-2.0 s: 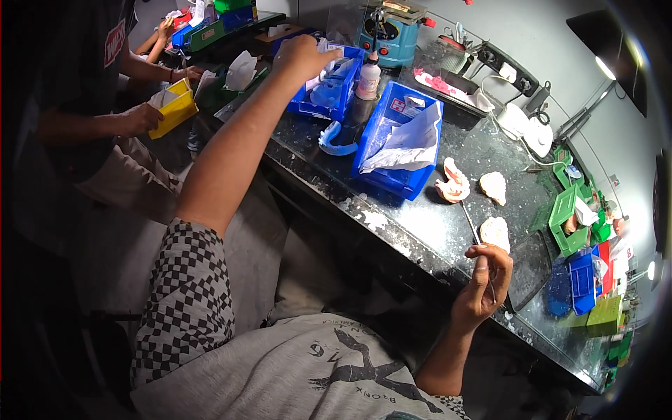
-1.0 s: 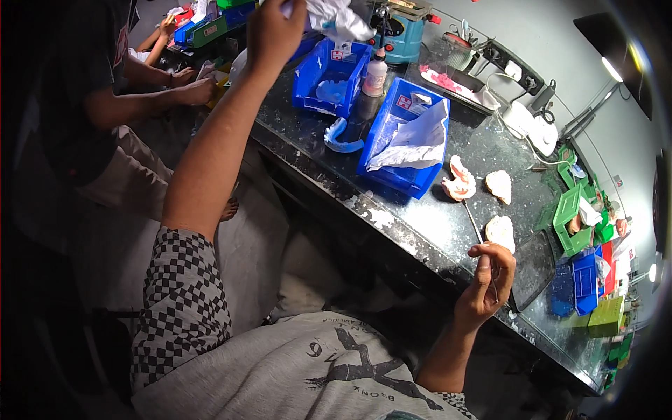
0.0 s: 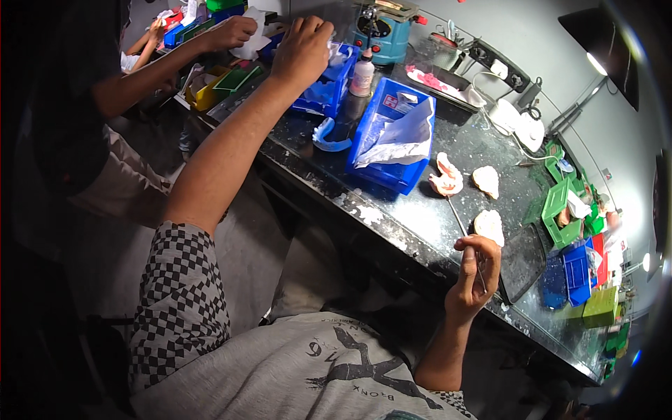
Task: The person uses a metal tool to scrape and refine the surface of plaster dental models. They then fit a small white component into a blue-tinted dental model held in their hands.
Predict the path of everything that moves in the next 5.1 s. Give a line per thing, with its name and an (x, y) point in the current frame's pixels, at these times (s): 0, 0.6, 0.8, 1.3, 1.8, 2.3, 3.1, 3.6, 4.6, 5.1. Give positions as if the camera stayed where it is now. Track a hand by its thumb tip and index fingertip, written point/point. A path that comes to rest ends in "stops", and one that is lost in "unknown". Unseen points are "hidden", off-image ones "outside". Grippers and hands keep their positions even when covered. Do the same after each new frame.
thin metal carving tool: (464, 231) (460, 235) (459, 234) (457, 234) (458, 234) (457, 238) (462, 238) (476, 262) (241, 83) (236, 87)
crumpled white paper slip: (334, 50) (331, 51) (333, 51) (328, 59) (334, 60) (336, 66) (315, 58) stops
green plastic bin: (237, 80) (237, 80) (237, 80) (237, 80) (237, 80) (237, 80) (237, 80) (245, 100) (249, 127) (254, 129)
left hand: (325, 40)/(328, 33) (313, 87)/(321, 82) (315, 86)/(318, 82) (322, 89)/(322, 83) (332, 78)/(326, 74) (334, 59)/(329, 58) (217, 71)/(212, 69) (239, 120)/(237, 88) (246, 154)/(233, 108) (249, 147)/(232, 110)

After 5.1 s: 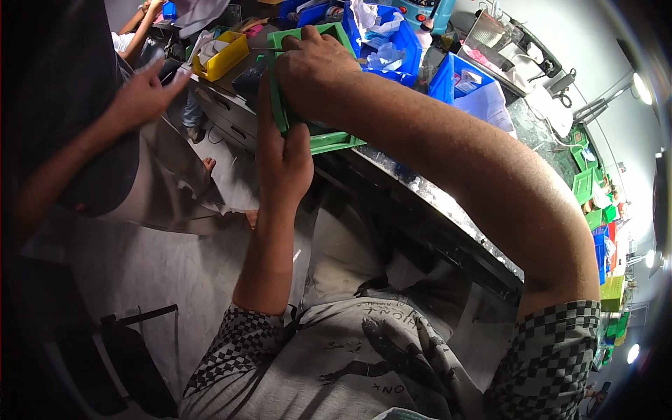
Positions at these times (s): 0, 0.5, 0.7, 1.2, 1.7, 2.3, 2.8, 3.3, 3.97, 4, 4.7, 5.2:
thin metal carving tool: (273, 49) (445, 15) (547, 156) (538, 217) (555, 227) (535, 258) (526, 217) (516, 232) (501, 254) (500, 255) (499, 257) hidden
green plastic bin: (315, 100) (320, 85) (322, 76) (320, 77) (315, 77) (323, 71) (318, 87) stops
pale blue plaster dental model: (331, 103) (331, 103) (331, 103) (331, 103) (331, 103) (345, 89) (243, 29) (369, 191) (404, 183) (406, 185) (409, 199) (391, 198)
small white plaster tooth piece: hidden hidden (522, 205) (526, 233) (541, 240) (540, 245) (531, 230) hidden hidden hidden hidden hidden
left hand: (298, 121)/(273, 75) (295, 120)/(278, 70) (312, 103)/(280, 63) (232, 61)/(212, 30) (293, 76)/(283, 44) (320, 86)/(320, 71) (170, 73)/(201, 23) (347, 171)/(379, 171) (389, 198)/(403, 114) (389, 198)/(404, 114) (383, 226)/(406, 114) (358, 196)/(391, 122)
right hand: (293, 91)/(289, 74) (398, 89)/(408, 80) (529, 199)/(508, 192) (535, 232)/(517, 222) (551, 245)/(534, 232) (547, 243)/(536, 237) (540, 231)/(530, 229) (509, 228)/(510, 221) (504, 226)/(505, 215) (505, 224)/(504, 214) (514, 220)/(511, 219) (498, 225)/(503, 219)

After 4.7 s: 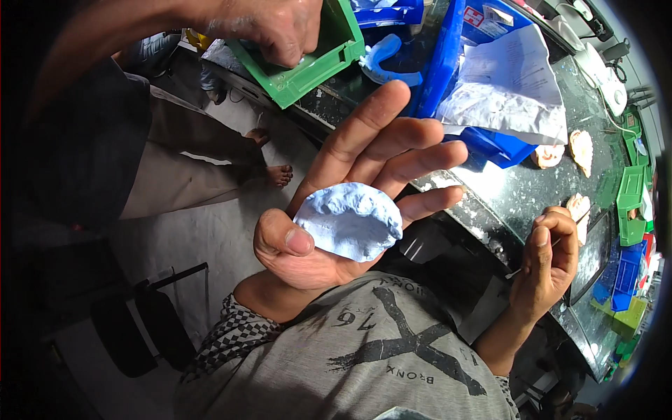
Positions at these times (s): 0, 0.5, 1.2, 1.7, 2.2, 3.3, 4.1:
thin metal carving tool: (514, 273) hidden hidden (431, 204) hidden (419, 173) (499, 292)
pale blue plaster dental model: (349, 220) (337, 208) (334, 193) (284, 184) (228, 194) (252, 241) (355, 266)
small white plaster tooth piece: (298, 58) (298, 58) (298, 58) (298, 58) hidden hidden (437, 279)
left hand: (307, 256)/(377, 73) (290, 205)/(368, 84) (278, 203)/(364, 143) (250, 206)/(297, 139) (200, 202)/(229, 156) (275, 292)/(250, 195) (385, 282)/(337, 280)
right hand: (545, 228)/(542, 225) (521, 231)/(530, 225) (515, 195)/(527, 174) (413, 231)/(437, 134) (282, 71)/(290, 51) (308, 156)/(330, 109) (430, 309)/(440, 285)

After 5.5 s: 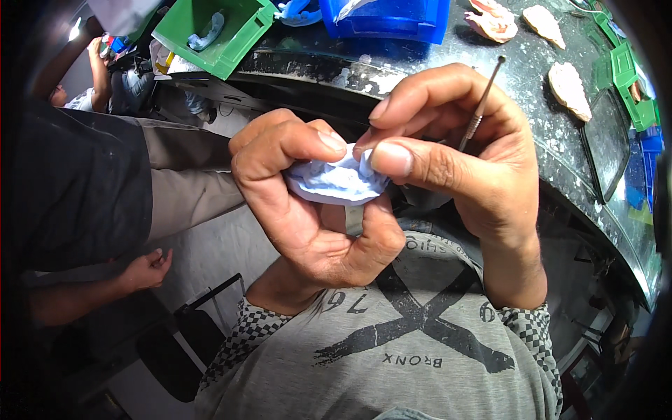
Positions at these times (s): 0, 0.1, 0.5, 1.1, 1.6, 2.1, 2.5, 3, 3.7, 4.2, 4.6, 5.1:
thin metal carving tool: (471, 128) (473, 129) (478, 133) (480, 121) (472, 123) (477, 127) (478, 128) (481, 134) (523, 129) (538, 194) (542, 256) (538, 236)
pale blue plaster dental model: (336, 176) (340, 176) (340, 176) (337, 167) (344, 164) (352, 168) (350, 169) (359, 170) (376, 155) (384, 173) (400, 183) (402, 186)
small white plaster tooth piece: (366, 162) (369, 162) (369, 167) (371, 157) (369, 151) (371, 158) (372, 161) (379, 161) (456, 110) (450, 159) (440, 195) (433, 190)
left hand: (404, 205)/(307, 133) (400, 201)/(308, 133) (419, 224)/(312, 134) (418, 220)/(298, 94) (396, 209)/(304, 81) (400, 229)/(323, 87) (399, 232)/(324, 94) (382, 210)/(349, 98) (335, 100)/(414, 111) (388, 187)/(399, 123) (403, 215)/(413, 136) (427, 208)/(415, 134)
right hand: (385, 166)/(395, 111) (389, 162)/(397, 107) (390, 173)/(400, 118) (395, 167)/(398, 125) (395, 159)/(388, 120) (399, 166)/(394, 132) (399, 169)/(393, 138) (405, 168)/(403, 140) (468, 110)/(453, 92) (449, 176)/(459, 146) (431, 223)/(453, 198) (429, 220)/(437, 184)

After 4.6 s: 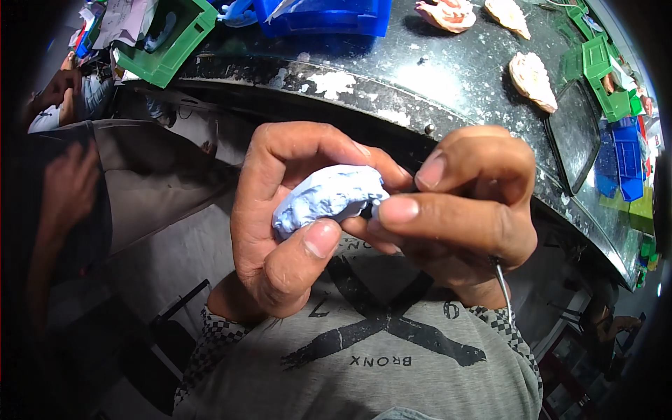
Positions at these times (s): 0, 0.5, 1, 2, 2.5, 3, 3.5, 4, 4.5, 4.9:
thin metal carving tool: (500, 275) (496, 250) (494, 246) (486, 280) (482, 295) (470, 250) (471, 242) (461, 261) (473, 299) (488, 284)
pale blue plaster dental model: (328, 197) (333, 200) (338, 209) (336, 223) (343, 222) (340, 242) (336, 242) (332, 235) (333, 229) (335, 220)
small white plaster tooth piece: (376, 209) (370, 202) (376, 202) (373, 226) (379, 229) (377, 259) (371, 258) (366, 255) (368, 237) (371, 225)
left hand: (327, 237)/(347, 141) (357, 227)/(351, 138) (365, 234)/(338, 134) (355, 264)/(334, 151) (354, 263)/(346, 152) (367, 296)/(353, 180) (360, 298)/(352, 180) (352, 278)/(346, 167) (350, 274)/(346, 161) (348, 265)/(330, 147)
right hand: (368, 239)/(389, 213) (369, 233)/(370, 197) (371, 226)/(381, 196) (372, 244)/(383, 224) (383, 253)/(386, 239) (361, 251)/(376, 279) (366, 262)/(372, 283) (356, 258)/(365, 271) (375, 260)/(382, 247) (360, 235)/(379, 222)

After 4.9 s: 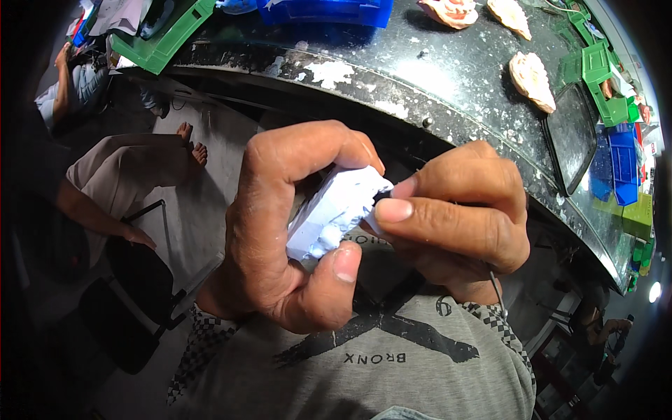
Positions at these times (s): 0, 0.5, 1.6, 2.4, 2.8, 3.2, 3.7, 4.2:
thin metal carving tool: (495, 281) hidden (525, 79) (542, 70) (555, 64) stops
pale blue plaster dental model: (336, 213) (319, 169) (400, 86) (450, 138) (442, 122) (440, 105) (426, 102) (452, 71)
small white plaster tooth piece: (373, 219) (511, 101) hidden (534, 97) (533, 114) (526, 123) (517, 132) (492, 136)
left hand: (349, 261)/(333, 137) (264, 134)/(372, 125) (415, 104)/(406, 65) (447, 153)/(490, 118) (450, 152)/(486, 98) (447, 130)/(469, 68) (433, 116)/(460, 80) (500, 116)/outside
right hand: (361, 230)/(384, 216) (511, 112)/(519, 104) (528, 96)/(523, 52) (538, 108)/(540, 76) (540, 133)/(546, 98) (533, 137)/(541, 118) (499, 157)/(514, 114) (475, 167)/(492, 120)

